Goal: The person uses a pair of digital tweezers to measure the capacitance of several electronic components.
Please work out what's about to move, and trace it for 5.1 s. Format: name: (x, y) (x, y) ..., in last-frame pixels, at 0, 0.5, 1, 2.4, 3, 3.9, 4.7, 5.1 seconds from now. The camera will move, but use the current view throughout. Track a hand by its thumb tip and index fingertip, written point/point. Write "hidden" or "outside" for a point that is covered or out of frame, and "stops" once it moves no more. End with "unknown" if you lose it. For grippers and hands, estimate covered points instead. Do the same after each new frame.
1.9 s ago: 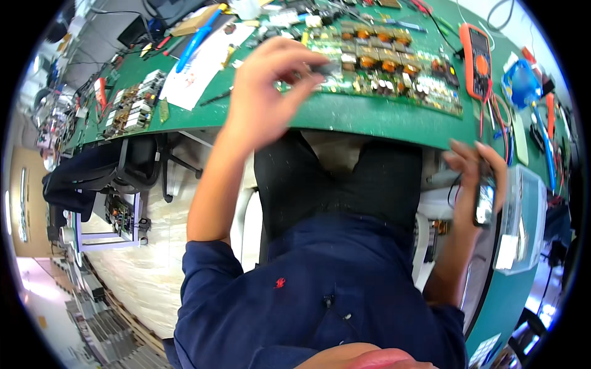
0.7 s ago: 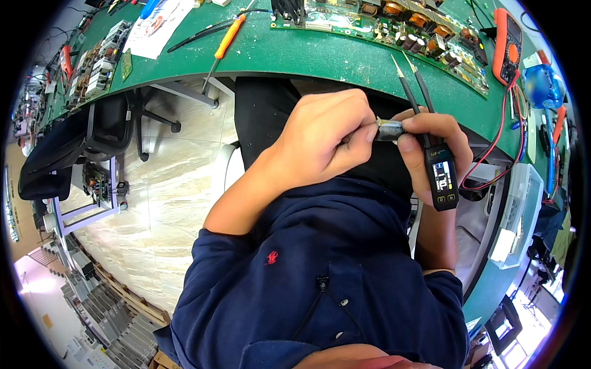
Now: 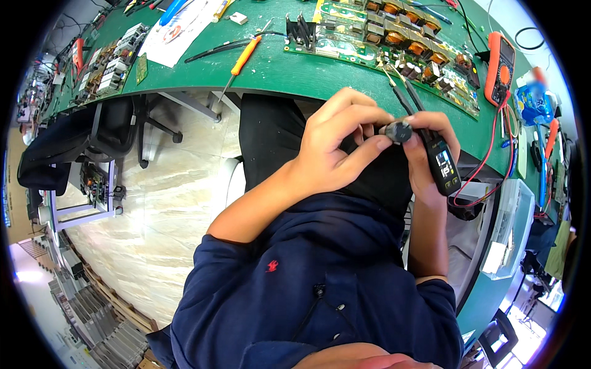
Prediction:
black digital tweezers: (434, 146) (460, 126) (455, 111) (441, 97) stops
black cylindrical capacitor: (398, 132) (375, 92) (371, 82) stops
left hand: (386, 140)/(389, 121) (375, 103)/(375, 87) (367, 93)/(363, 72) (366, 88)/(363, 73) stops
right hand: (403, 133)/(409, 119) (461, 134)/(443, 78) (421, 104)/(425, 77) (416, 92)/(413, 74) stops

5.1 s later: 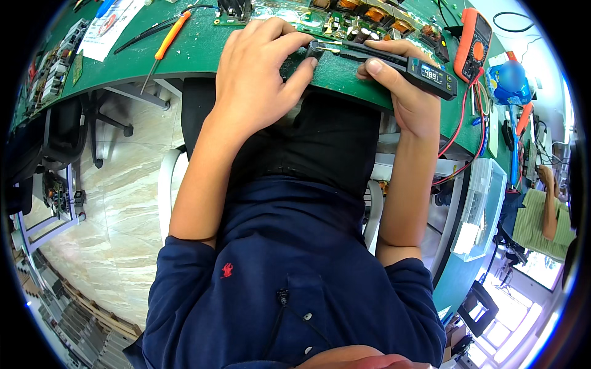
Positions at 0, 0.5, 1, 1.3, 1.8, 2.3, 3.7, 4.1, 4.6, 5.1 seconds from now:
black digital tweezers: (406, 67) (406, 67) (406, 68) (406, 68) (403, 67) (438, 118) (515, 215) (508, 234) (495, 218) (482, 197)
black cylindrical capacitor: (315, 50) (315, 50) (314, 50) (315, 50) (313, 50) (321, 69) hidden hidden hidden hidden
left hand: (307, 59)/(305, 41) (308, 60)/(305, 40) (308, 59)/(304, 41) (309, 60)/(303, 41) (306, 60)/(303, 41) (320, 84)/(327, 59) (338, 124)/(355, 91) outside outside outside
right hand: (369, 63)/(368, 42) (369, 64)/(369, 42) (368, 64)/(368, 43) (368, 64)/(368, 43) (364, 65)/(366, 45) (400, 90)/(412, 61) (513, 195)/(513, 202) (513, 222)/(523, 199) (500, 200)/(507, 171) (481, 176)/(486, 145)

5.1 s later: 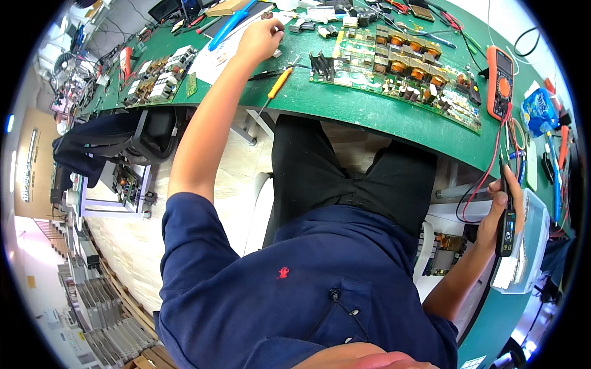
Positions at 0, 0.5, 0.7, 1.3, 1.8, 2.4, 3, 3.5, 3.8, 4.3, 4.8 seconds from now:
black digital tweezers: (507, 212) (501, 208) (500, 205) (491, 204) (491, 202) (491, 201) (496, 169) (450, 122) (448, 122) stops
black cylindrical capacitor: (275, 30) (314, 50) (353, 97) (372, 106) (370, 101) (375, 101) (382, 102) (385, 107) stops
left hand: (283, 34)/(282, 30) (312, 52)/(309, 45) (365, 103)/(361, 95) (374, 97)/(367, 88) (375, 91)/(361, 85) (382, 100)/(369, 96) (381, 107)/(381, 96) (384, 116)/(387, 97) stops
right hand: (502, 191)/(508, 167) (493, 183)/(500, 162) (490, 181)/(497, 159) (481, 181)/(487, 160) (481, 181)/(487, 160) (479, 179)/(486, 160) (491, 159)/(489, 142) (429, 118)/(429, 102) (431, 122)/(427, 103) (424, 121)/(426, 108) (420, 121)/(424, 109)

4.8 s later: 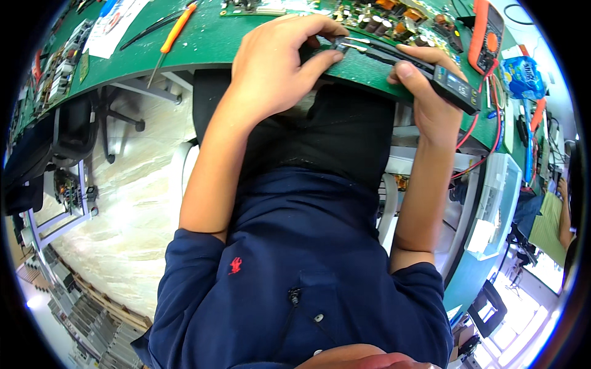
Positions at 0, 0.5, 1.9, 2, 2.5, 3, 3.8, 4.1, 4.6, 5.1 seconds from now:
black digital tweezers: (431, 74) (431, 74) (431, 74) (431, 74) (431, 74) (431, 74) (431, 73) (431, 73) (431, 73) (447, 63)
black cylindrical capacitor: (340, 45) (341, 45) (341, 45) (341, 45) hidden hidden (341, 45) (340, 45) (339, 45) (419, 105)

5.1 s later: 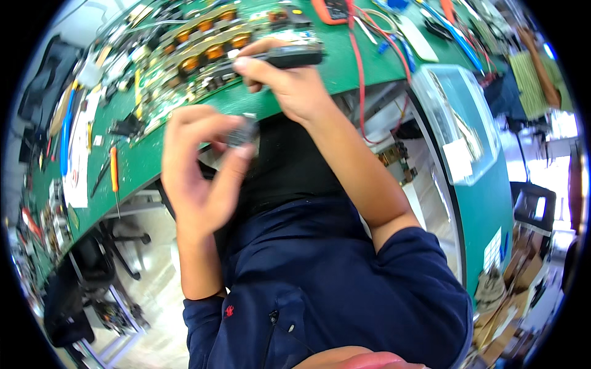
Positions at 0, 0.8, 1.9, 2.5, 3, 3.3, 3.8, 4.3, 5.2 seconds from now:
black digital tweezers: (277, 58) (263, 62) (271, 58) (271, 57) (271, 56) (271, 56) (272, 58) (255, 61) (281, 52)
left hand: (245, 143)/(235, 120) (439, 132)/(458, 122) (437, 265)/(455, 263) (448, 270)/(467, 254) (465, 256)/(489, 240) (480, 206)/(503, 189) (434, 294)/(464, 277) (474, 258)/(501, 230) (104, 98)/(104, 86)
right hand: (239, 63)/(239, 57) (225, 73)/(232, 70) (236, 65)/(238, 59) (235, 66)/(237, 59) (235, 67)/(237, 58) (233, 67)/(230, 57) (239, 65)/(239, 57) (230, 67)/(229, 62) (266, 50)/(256, 44)

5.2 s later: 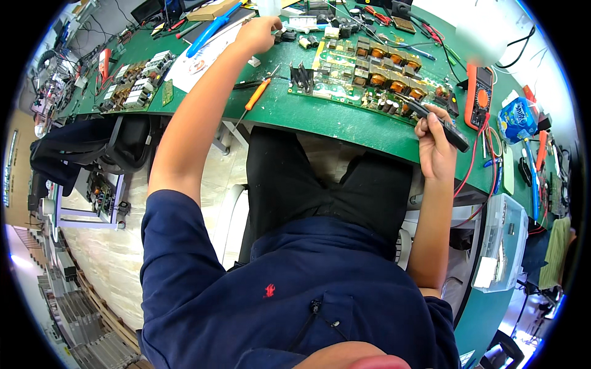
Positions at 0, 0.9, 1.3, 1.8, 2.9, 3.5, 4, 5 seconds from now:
black digital tweezers: (438, 124) (434, 120) (417, 122) (420, 123) (443, 134) (436, 134) (437, 134) (441, 130)
black cylindrical capacitor: (277, 38) (357, 103) (379, 128) (385, 131) (384, 120) (380, 123) (380, 123) (387, 107)
left hand: (270, 35)/(277, 26) (365, 110)/(369, 97) (383, 131)/(384, 121) (381, 134)/(380, 124) (383, 129)/(379, 116) (385, 129)/(377, 120) (384, 130)/(378, 120) (388, 111)/(378, 108)
right hand: (431, 115)/(426, 105) (426, 109)/(423, 104) (396, 123)/(406, 104) (396, 127)/(403, 103) (427, 130)/(424, 118) (419, 130)/(417, 119) (421, 129)/(417, 118) (428, 124)/(426, 112)

